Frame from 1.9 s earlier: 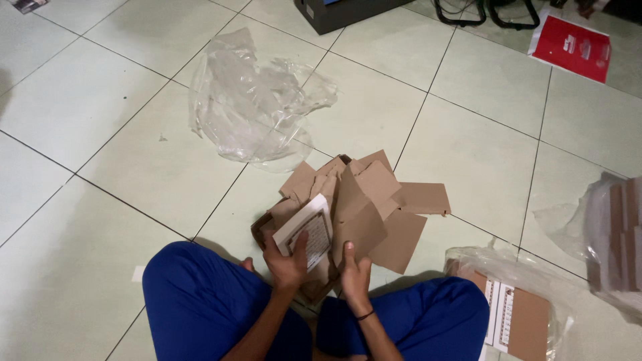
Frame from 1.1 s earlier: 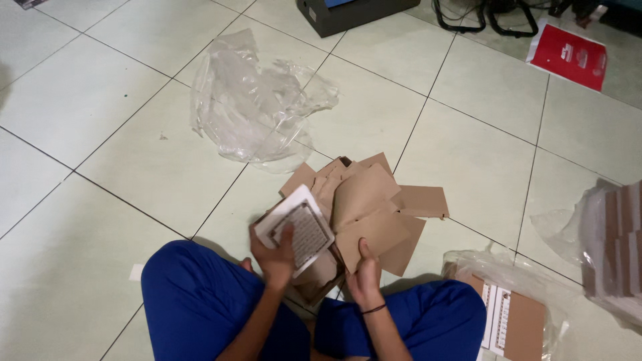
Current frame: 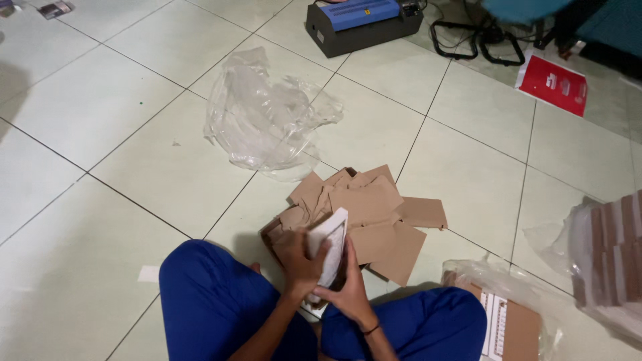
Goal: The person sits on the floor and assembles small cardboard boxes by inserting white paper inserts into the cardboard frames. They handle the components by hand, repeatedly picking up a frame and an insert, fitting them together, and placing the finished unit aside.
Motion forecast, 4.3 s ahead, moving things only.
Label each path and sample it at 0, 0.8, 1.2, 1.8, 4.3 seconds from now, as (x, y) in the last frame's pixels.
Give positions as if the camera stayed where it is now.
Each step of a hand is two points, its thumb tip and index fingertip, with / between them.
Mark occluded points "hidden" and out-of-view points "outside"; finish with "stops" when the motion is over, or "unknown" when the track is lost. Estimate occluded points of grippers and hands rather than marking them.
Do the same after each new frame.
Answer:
white booklet with ornate border: (327, 251) (422, 291) outside outside hidden
left hand: (327, 246)/(315, 239) (393, 281)/(386, 276) outside outside (424, 322)/(422, 321)
right hand: (317, 290)/(348, 243) (413, 314)/(411, 292) outside outside unknown

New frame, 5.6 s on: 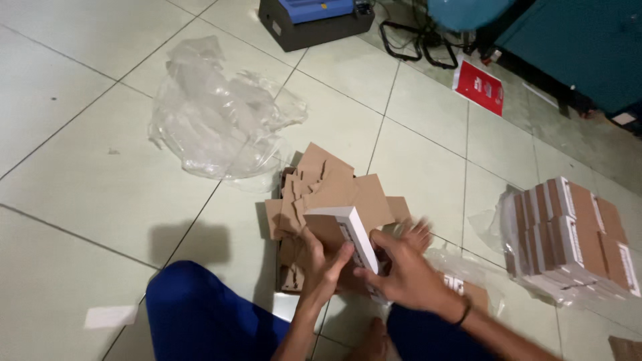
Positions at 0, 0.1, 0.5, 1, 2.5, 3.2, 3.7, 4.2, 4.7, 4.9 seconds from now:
white booklet with ornate border: (346, 246) (343, 253) (334, 243) (307, 257) (313, 277) (305, 272) (303, 277) (304, 279) (303, 281) (299, 277)
brown paper cover sheet: hidden hidden hidden (351, 251) (353, 286) (352, 275) (349, 279) (352, 281) (355, 278) (352, 273)
left hand: (349, 248)/(325, 220) (344, 254)/(316, 228) (360, 268)/(316, 231) (307, 264)/(304, 259) (315, 281)/(300, 276) (307, 278)/(294, 278) (304, 276)/(291, 274) (308, 272)/(293, 277) (305, 275)/(292, 276) (301, 274)/(287, 265)
right hand: (357, 276)/(362, 262) (356, 287)/(357, 265) (349, 278)/(353, 266) (311, 285)/(334, 252) (365, 268)/(369, 286) (345, 279)/(342, 281) (351, 277)/(344, 279) (352, 273)/(348, 276) (354, 270)/(351, 273) (353, 266)/(351, 275)

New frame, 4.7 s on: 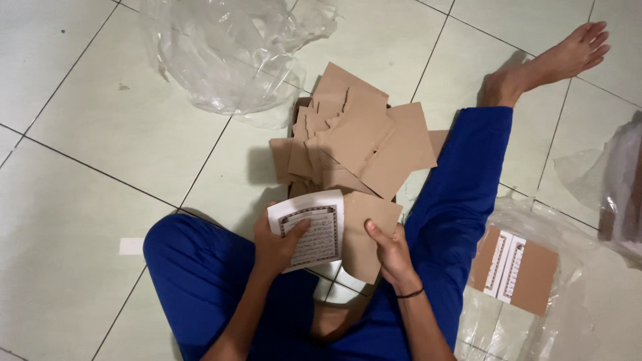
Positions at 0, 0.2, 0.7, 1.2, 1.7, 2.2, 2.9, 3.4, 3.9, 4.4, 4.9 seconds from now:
white booklet with ornate border: (308, 231) (308, 225) (307, 226) (304, 227) (298, 221) (298, 221) (296, 222) (297, 221) (298, 220) (296, 224) (295, 224)
brown paper cover sheet: (369, 233) (367, 226) (366, 225) (365, 227) (359, 214) (360, 214) (362, 214) (360, 207) (360, 209) stops
left hand: (310, 225)/(296, 225) (308, 222)/(297, 211) (308, 222)/(296, 214) (304, 223)/(293, 215) (297, 220)/(282, 210) (297, 216)/(285, 215) (294, 219)/(282, 215) (294, 221)/(282, 219) (295, 219)/(283, 218) (293, 220)/(282, 220) (290, 221)/(280, 218)
right hand: (369, 223)/(365, 226) (369, 218)/(366, 228) (362, 223)/(357, 229) (366, 224)/(364, 222) (365, 225)/(362, 233) (356, 221)/(353, 237) (364, 220)/(358, 229) (354, 240)/(353, 235) (353, 240)/(357, 224) (361, 230)/(363, 216) (367, 225)/(371, 218)

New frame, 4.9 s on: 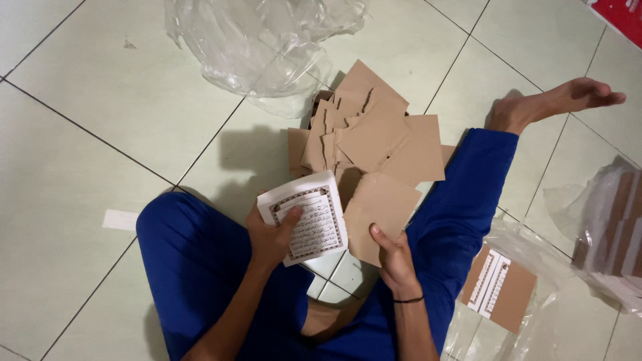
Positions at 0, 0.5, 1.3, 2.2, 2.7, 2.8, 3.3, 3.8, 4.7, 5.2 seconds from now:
white booklet with ornate border: (305, 218) (299, 211) (301, 213) (327, 224) (359, 225) (341, 229) (319, 200) (322, 207) (319, 216) (314, 214)
brown paper cover sheet: (379, 215) (372, 198) (378, 199) (375, 159) stops
brown paper cover sheet: hidden hidden hidden hidden (370, 227) (351, 230) (335, 203) (364, 225) (372, 234) (372, 232)
left hand: (301, 214)/(290, 210) (296, 212)/(282, 209) (295, 212)/(280, 209) (316, 245)/(304, 226) (305, 213)/(303, 187) (315, 221)/(320, 206) (323, 220)/(311, 206) (319, 215)/(312, 201) (314, 217)/(307, 205) (309, 215)/(301, 205)
right hand: (376, 228)/(380, 221) (376, 241)/(371, 235) (375, 232)/(374, 220) (392, 226)/(352, 249) (371, 248)/(369, 223) (357, 248)/(357, 227) (318, 229)/(347, 195) (374, 214)/(377, 239) (385, 218)/(380, 215) (380, 220)/(377, 215)

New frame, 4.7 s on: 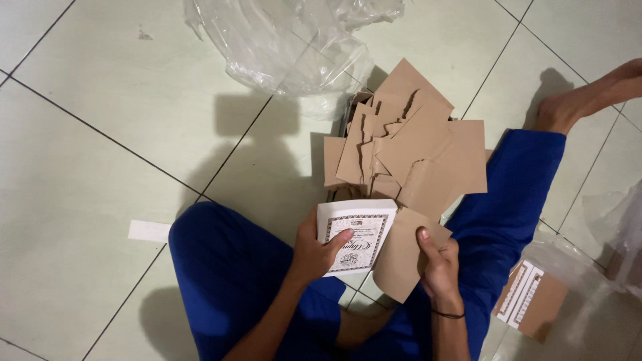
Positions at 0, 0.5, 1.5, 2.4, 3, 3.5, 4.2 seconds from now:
white booklet with ornate border: (356, 237) (349, 234) (341, 230) (336, 225) (332, 223) (325, 219) (321, 216)
brown paper cover sheet: (407, 253) (407, 250) (411, 239) (405, 230) (407, 225) (411, 218) (413, 208)
left hand: (350, 238)/(343, 224) (345, 236)/(335, 222) (338, 231)/(325, 220) (335, 229)/(322, 220) (331, 225)/(317, 214) (320, 223)/(306, 212) (315, 221)/(303, 213)
right hand: (423, 237)/(416, 231) (418, 241)/(412, 232) (413, 238)/(413, 225) (383, 249)/(392, 230) (397, 240)/(401, 230) (396, 237)/(397, 235) (396, 236)/(409, 217)

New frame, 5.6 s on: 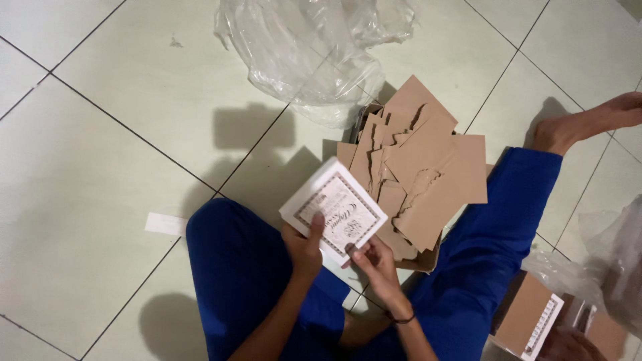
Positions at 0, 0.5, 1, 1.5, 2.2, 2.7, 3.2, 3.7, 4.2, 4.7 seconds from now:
white booklet with ornate border: (334, 212) (365, 221) (379, 235) (380, 258) (377, 251) (382, 250) (382, 255) (382, 258) (370, 241) (372, 242)
left hand: (320, 220)/(313, 212) (329, 224)/(318, 200) (344, 243)/(339, 234) (342, 260)/(346, 252) (344, 254)/(344, 242) (350, 258)/(342, 242) (365, 261)/(361, 243) (365, 263)/(360, 246) (344, 241)/(346, 232) (346, 229)/(345, 220)
right hand: (355, 256)/(351, 240) (395, 242)/(391, 233) (413, 254)/(415, 239) (421, 279)/(420, 256) (408, 265)/(414, 249) (416, 265)/(423, 252) (398, 270)/(405, 256) (395, 268)/(404, 254) (377, 253)/(379, 244) (380, 255)/(382, 242)

